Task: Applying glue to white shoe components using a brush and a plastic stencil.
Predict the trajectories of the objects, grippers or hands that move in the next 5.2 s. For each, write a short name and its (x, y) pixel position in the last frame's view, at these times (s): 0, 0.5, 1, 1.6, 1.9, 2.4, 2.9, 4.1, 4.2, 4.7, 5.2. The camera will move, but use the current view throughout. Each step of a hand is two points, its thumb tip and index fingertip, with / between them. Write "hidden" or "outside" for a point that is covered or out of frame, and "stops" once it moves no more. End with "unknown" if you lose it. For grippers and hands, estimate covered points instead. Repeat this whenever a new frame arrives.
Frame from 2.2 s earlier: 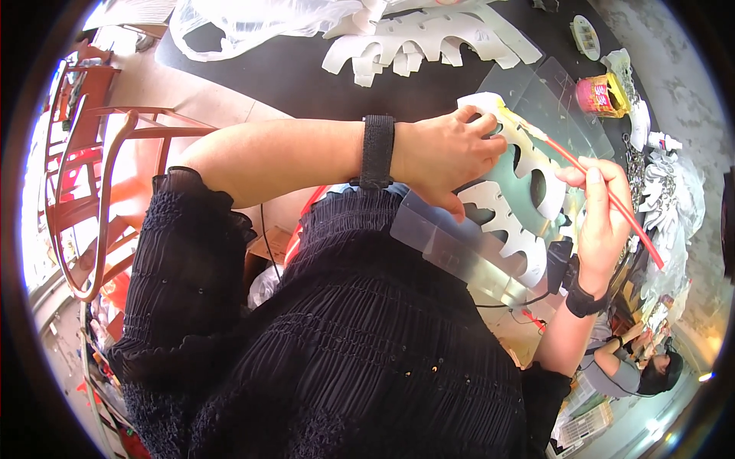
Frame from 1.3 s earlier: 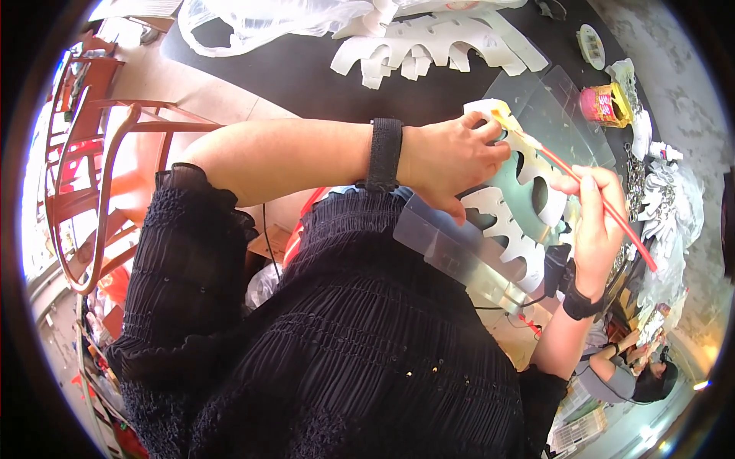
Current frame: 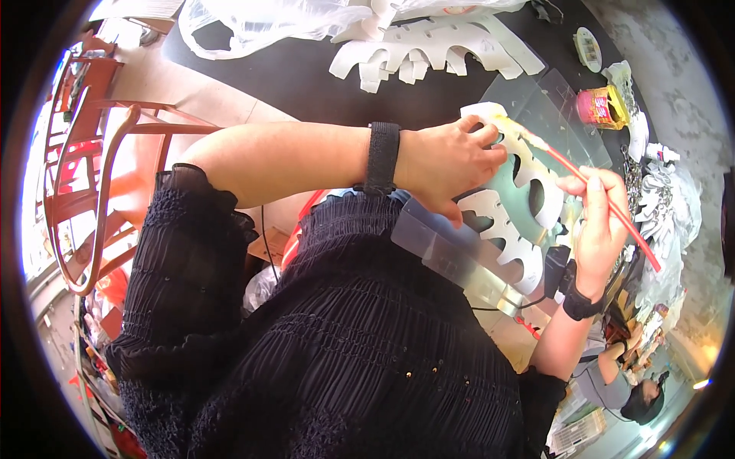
red-handled glue brush: (587, 181) (582, 185) (595, 190) (593, 187) (595, 192) (596, 206) (594, 206) (655, 193) (655, 188) (641, 162) (662, 174)
right hand: (587, 178)/(577, 171) (591, 179)/(577, 174) (602, 188)/(590, 181) (596, 186)/(583, 179) (600, 188)/(590, 183) (599, 195)/(589, 190) (600, 199)/(588, 193) (666, 201)/(657, 188) (663, 186)/(653, 175) (635, 147)/(629, 141) (670, 164)/(655, 159)

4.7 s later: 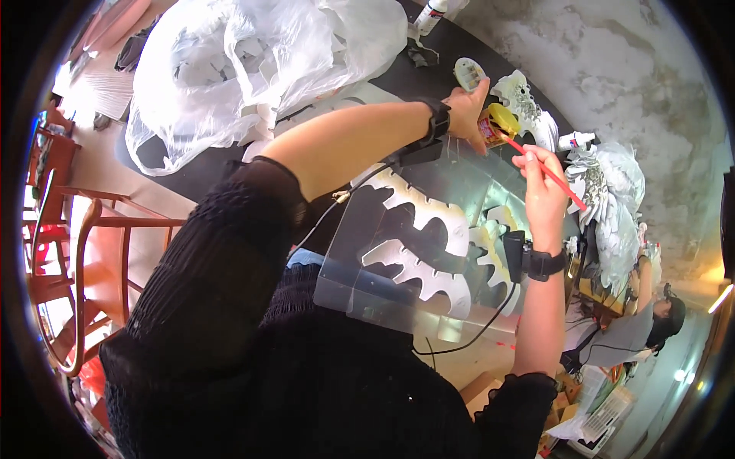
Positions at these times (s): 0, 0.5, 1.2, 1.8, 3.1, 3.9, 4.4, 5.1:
red-handled glue brush: (540, 164) (567, 164) (565, 191) (565, 193) (486, 208) (472, 210) (472, 211) (482, 212)
left hand: (479, 154)/(481, 83) (483, 154)/(491, 88) (466, 149)/(466, 101) (359, 273)/(387, 233) (371, 269)/(392, 223) unknown
right hand: (529, 153)/(524, 150) (571, 152)/(556, 154) (581, 199)/(573, 191) (587, 210)/(572, 202) (521, 216)/(502, 206) (493, 210)/(476, 203) (500, 207)/(480, 203) (512, 212)/(493, 210)

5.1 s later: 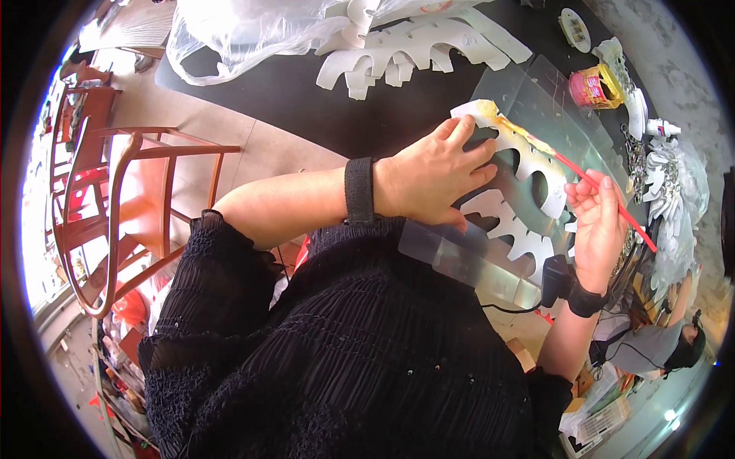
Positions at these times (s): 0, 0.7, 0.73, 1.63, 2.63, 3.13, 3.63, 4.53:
red-handled glue brush: (582, 174) (589, 189) (589, 187) (593, 196) (594, 204) (594, 204) (595, 211) (603, 214)
left hand: (457, 221)/(490, 168) (456, 220)/(490, 166) (456, 220)/(490, 166) (458, 218)/(490, 165) (472, 219)/(486, 165) (478, 220)/(486, 165) (481, 224)/(485, 174) (480, 243)/(503, 196)
right hand: (612, 184)/(592, 175) (609, 197)/(594, 186) (611, 197)/(596, 186) (614, 204)/(598, 195) (611, 208)/(596, 199) (611, 210)/(597, 198) (608, 215)/(596, 205) (614, 214)/(600, 204)

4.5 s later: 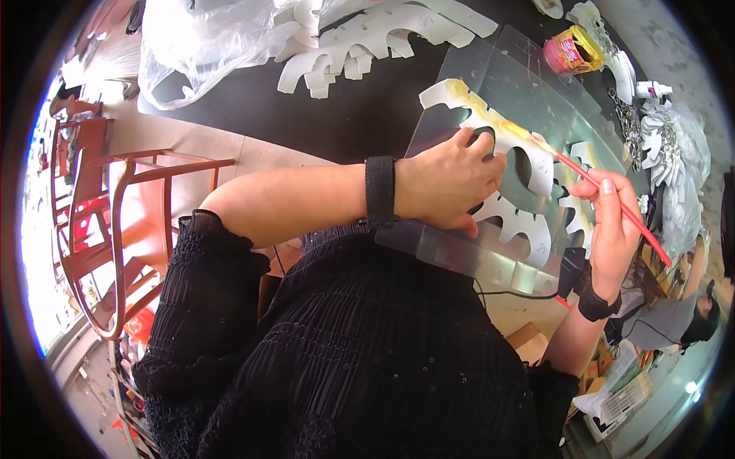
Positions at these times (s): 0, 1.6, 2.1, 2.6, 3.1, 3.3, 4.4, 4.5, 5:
red-handled glue brush: (594, 181) (588, 200) (594, 201) (588, 201) (599, 209) (597, 209) (596, 215) (603, 212) (592, 204)
left hand: (467, 227)/(486, 176) (476, 231)/(486, 187) (484, 233)/(500, 185) (487, 230)/(507, 185) stops
right hand: (606, 180)/(589, 171) (593, 213)/(584, 203) (598, 213)/(588, 203) (595, 213)/(586, 203) (604, 220)/(596, 211) (605, 219)/(597, 211) (602, 220)/(593, 211) (606, 223)/(596, 214) (601, 214)/(589, 206)

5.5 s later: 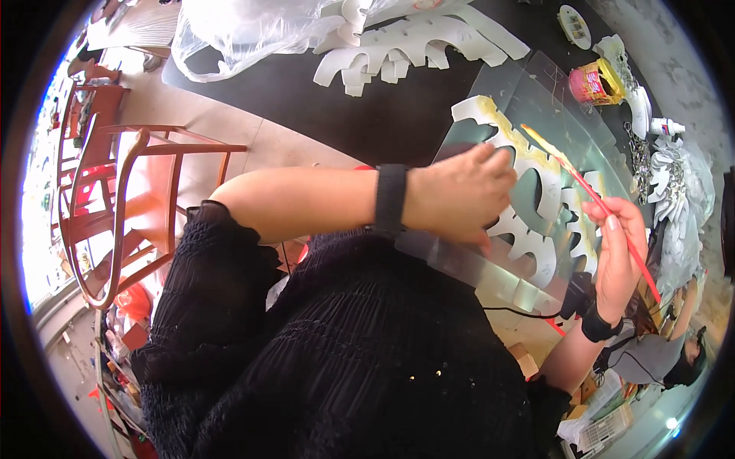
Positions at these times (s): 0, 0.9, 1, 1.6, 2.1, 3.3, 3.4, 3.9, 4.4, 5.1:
red-handled glue brush: (597, 200) (579, 170) (579, 164) (592, 176) (587, 190) (593, 215) (593, 216) (611, 228) (616, 230) (627, 250)
left hand: (477, 245)/(492, 198) (460, 223)/(480, 174) (459, 224)/(480, 175) (458, 224)/(480, 176) (457, 223)/(481, 175) (454, 220)/(484, 172) (453, 221)/(484, 171) (451, 221)/(485, 170) (450, 222)/(485, 170) (461, 200)/(485, 159)
right hand: (613, 219)/(607, 199) (593, 173)/(579, 161) (596, 173)/(582, 161) (600, 179)/(590, 168) (594, 195)/(586, 183) (599, 222)/(593, 209) (594, 218)/(588, 206) (614, 234)/(610, 223) (618, 238)/(614, 226) (633, 293)/(637, 270)

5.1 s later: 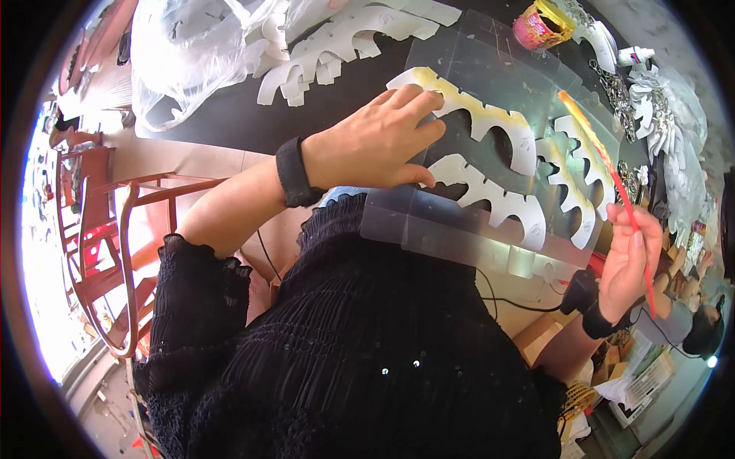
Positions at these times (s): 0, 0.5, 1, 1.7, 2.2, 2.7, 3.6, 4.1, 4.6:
red-handled glue brush: (619, 189) (559, 220) (557, 150) (624, 159) (576, 174) (500, 143) (609, 180) (588, 122) (624, 165)
white notched shoe component: (479, 111) (477, 106) (475, 105) (548, 92) (467, 120) (334, 98) (305, 96) stops
white notched shoe component: (494, 193) (494, 193) (494, 193) (494, 193) (494, 193) (494, 193) (508, 134) (490, 96) (479, 98)
left hand: (424, 179)/(438, 132) (440, 162)/(433, 144) (390, 87)/(380, 79) (464, 53)/(450, 52) (369, 77)/(363, 79) (238, 94)/(238, 88) (421, 103)/(434, 98) (401, 83)/(416, 62) (470, 260)/(487, 220)
right hand: (636, 236)/(635, 209) (541, 242)/(542, 237) (522, 165)/(539, 155) (602, 150)/(614, 156) (536, 187)/(548, 183) (460, 160)/(470, 147) (568, 182)/(584, 183) (545, 128)/(561, 125) (609, 153)/(604, 134)

